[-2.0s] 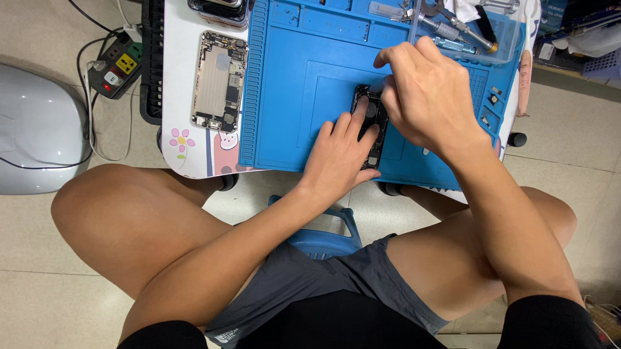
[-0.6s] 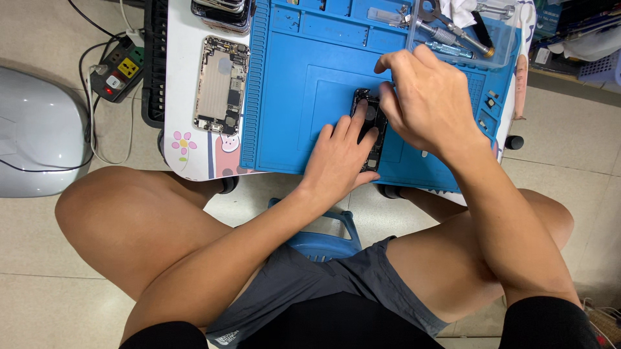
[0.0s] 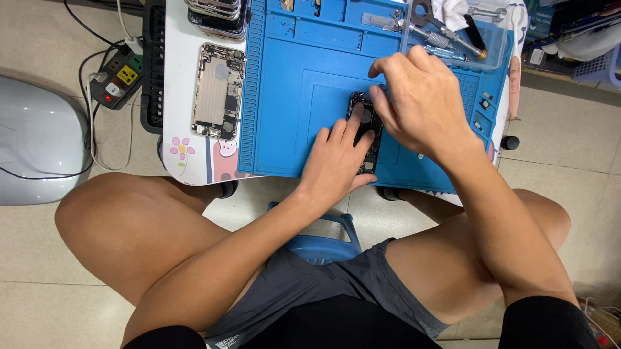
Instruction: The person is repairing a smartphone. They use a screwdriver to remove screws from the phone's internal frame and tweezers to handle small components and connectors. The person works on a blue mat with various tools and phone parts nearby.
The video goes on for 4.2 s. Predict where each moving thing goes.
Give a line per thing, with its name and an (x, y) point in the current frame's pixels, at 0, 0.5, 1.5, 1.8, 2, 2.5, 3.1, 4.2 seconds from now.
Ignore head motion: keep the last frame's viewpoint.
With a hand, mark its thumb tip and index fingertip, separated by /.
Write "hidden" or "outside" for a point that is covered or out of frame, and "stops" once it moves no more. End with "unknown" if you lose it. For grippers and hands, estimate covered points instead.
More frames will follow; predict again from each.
silver precision screwdriver: (375, 91) (379, 90) (398, 85) (444, 58) (455, 43) (454, 34) stops
curved metal tweezers: (420, 156) (420, 156) (420, 156) (420, 156) (420, 156) (420, 156) (431, 123) (407, 101)
right hand: (373, 86)/(379, 73) (391, 96)/(384, 78) (397, 91)/(401, 79) (433, 56)/(445, 50) (456, 47)/(462, 35) (460, 40)/(461, 28) (428, 123)/(423, 110) (386, 96)/(384, 94)

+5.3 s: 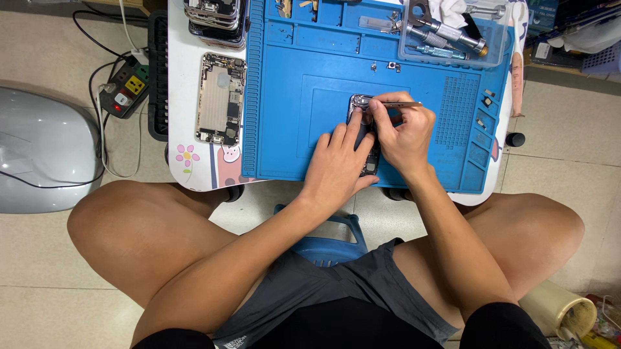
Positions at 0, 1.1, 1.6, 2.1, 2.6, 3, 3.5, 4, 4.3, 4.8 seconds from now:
silver precision screwdriver: (452, 34) (452, 34) (452, 34) (452, 34) (452, 34) (452, 34) (455, 33) (453, 35) (479, 24) (385, 90)
curved metal tweezers: (393, 104) (375, 86) (390, 91) (413, 130) (405, 144) stops
right hand: (375, 99)/(372, 105) (366, 80)/(361, 86) (377, 79)/(373, 84) (406, 127)/(399, 122) (436, 114)/(425, 107) (470, 47)/(480, 38) (456, 42)/(466, 26) (456, 39)/(463, 27) (479, 17)/(481, 20) (385, 84)/(393, 82)

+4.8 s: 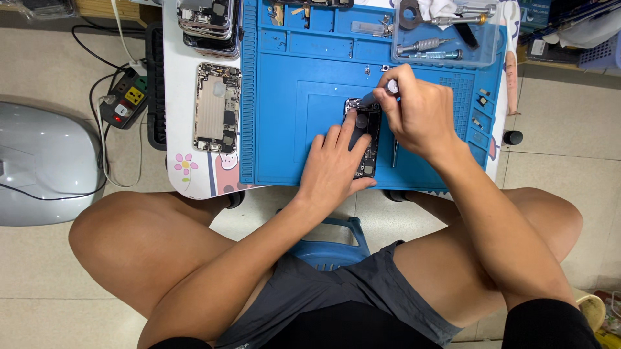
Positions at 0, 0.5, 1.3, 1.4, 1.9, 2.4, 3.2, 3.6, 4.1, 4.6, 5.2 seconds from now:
silver precision screwdriver: (378, 93) (374, 94) (362, 94) (364, 93) (362, 96) (361, 97) (364, 96) stops
right hand: (379, 88)/(387, 85) (375, 88)/(382, 87) (363, 95)/(363, 81) (373, 96)/(370, 80) (371, 82)/(366, 78) (373, 95)/(365, 81) (369, 80)/(370, 76) (377, 95)/(369, 80) (377, 100)/(368, 83) (359, 106)/(369, 82) (373, 107)/(362, 85)

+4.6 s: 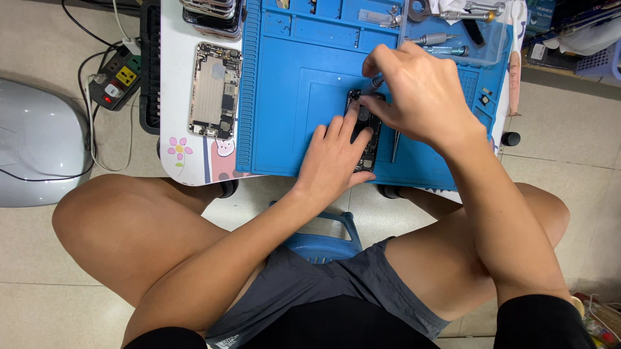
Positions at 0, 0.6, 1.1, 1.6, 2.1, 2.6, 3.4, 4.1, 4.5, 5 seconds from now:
left hand: (374, 177)/(365, 131) (374, 177)/(366, 130) (373, 177)/(365, 130) (374, 177)/(366, 129) (374, 177)/(365, 130) (374, 177)/(365, 131) (346, 279)/(343, 268) (336, 276)/(341, 259) (336, 284)/(337, 264) (346, 291)/(338, 270)
right hand: (364, 97)/(376, 72) (378, 98)/(368, 75) (366, 85)/(375, 76) (374, 90)/(376, 81) (362, 81)/(376, 75) (364, 96)/(380, 77) (373, 86)/(387, 72) (383, 100)/(374, 77) (381, 91)/(381, 72) (363, 81)/(386, 75)

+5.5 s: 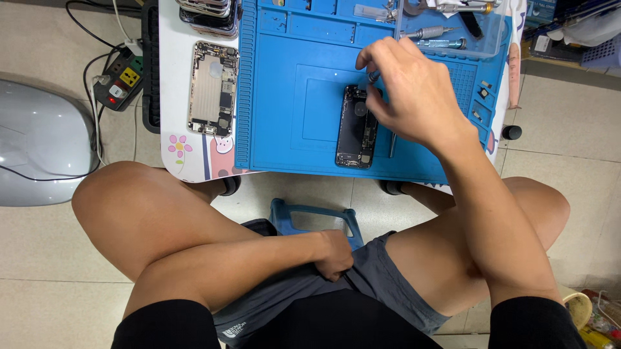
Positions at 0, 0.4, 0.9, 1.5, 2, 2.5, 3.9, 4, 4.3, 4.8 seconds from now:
silver precision screwdriver: (373, 76) (374, 78) (374, 79) (387, 78) (420, 75) (407, 66) (369, 59) (366, 57) (371, 59) (372, 61)
left hand: (338, 277)/(333, 265) (347, 266)/(344, 256) (362, 147)/(353, 138) (359, 147)/(356, 125) (359, 149)/(359, 123) (360, 149)/(360, 121) (358, 148)/(354, 126) stops
right hand: (378, 90)/(367, 67) (371, 83)/(374, 68) (369, 84)/(372, 72) (375, 85)/(380, 65) (400, 70)/(422, 58) (389, 70)/(391, 71) (346, 48)/(373, 47) (351, 44)/(369, 45) (369, 70)/(363, 50) (349, 63)/(377, 50)

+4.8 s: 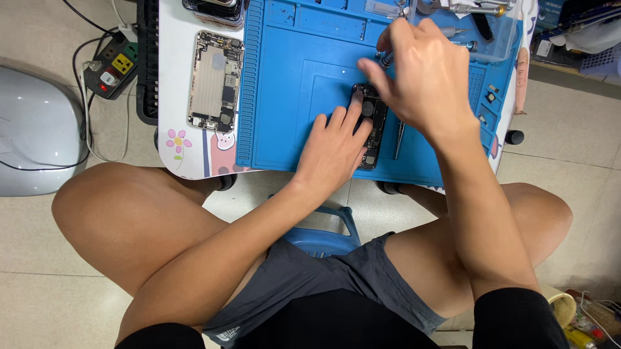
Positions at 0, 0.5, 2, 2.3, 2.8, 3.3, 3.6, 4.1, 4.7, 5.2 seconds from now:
silver precision screwdriver: (385, 59) (383, 55) (387, 67) (386, 67) (396, 66) (408, 55) (410, 55) (457, 82) (476, 91) (461, 91)
left hand: (364, 148)/(362, 124) (364, 148)/(361, 124) (365, 147)/(363, 123) (364, 147)/(362, 124) (365, 147)/(364, 120) (365, 148)/(366, 120) (367, 141)/(361, 109) (378, 95)/(351, 53) (376, 89)/(350, 52) (354, 60)/(351, 55)
right hand: (361, 60)/(391, 48) (377, 61)/(382, 49) (369, 73)/(392, 58) (371, 76)/(391, 56) (390, 76)/(397, 55) (391, 56)/(411, 47) (393, 55)/(412, 48) (442, 73)/(461, 77) (461, 80)/(480, 85) (448, 83)/(465, 87)

